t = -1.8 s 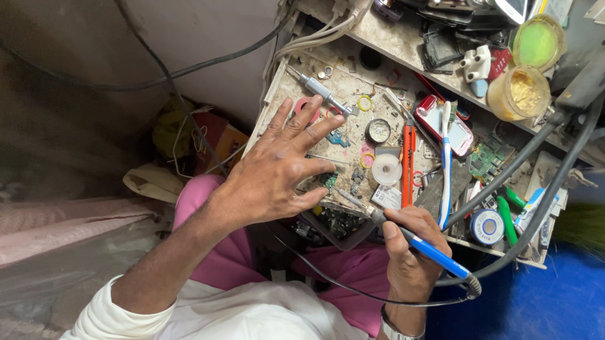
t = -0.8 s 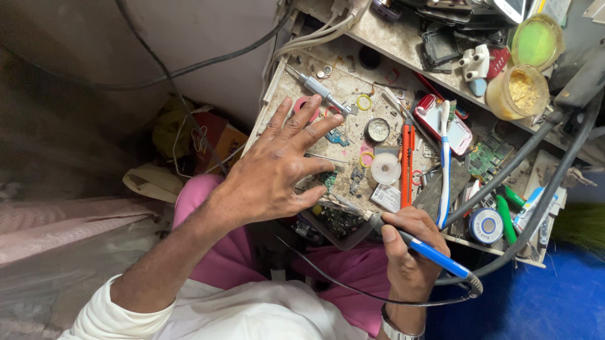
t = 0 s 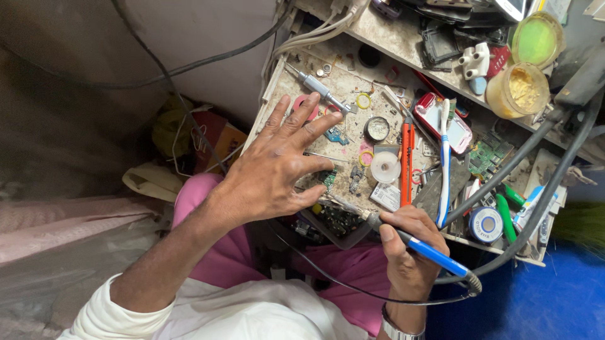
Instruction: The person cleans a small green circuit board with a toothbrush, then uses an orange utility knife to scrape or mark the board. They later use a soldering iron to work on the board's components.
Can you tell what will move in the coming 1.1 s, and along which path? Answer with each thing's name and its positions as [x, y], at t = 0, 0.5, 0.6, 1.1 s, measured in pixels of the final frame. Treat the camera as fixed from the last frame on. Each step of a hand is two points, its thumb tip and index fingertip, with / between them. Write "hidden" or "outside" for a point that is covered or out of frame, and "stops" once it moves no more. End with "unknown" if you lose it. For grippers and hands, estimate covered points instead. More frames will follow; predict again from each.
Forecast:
blue-handled soldering iron: [406, 239] [412, 239] [412, 238] [421, 240]
left hand: [324, 192]/[330, 169] [324, 191]/[331, 169] [323, 190]/[329, 170] [304, 162]/[326, 162]
right hand: [382, 228]/[387, 214] [387, 228]/[393, 214] [389, 228]/[394, 214] [400, 234]/[420, 217]

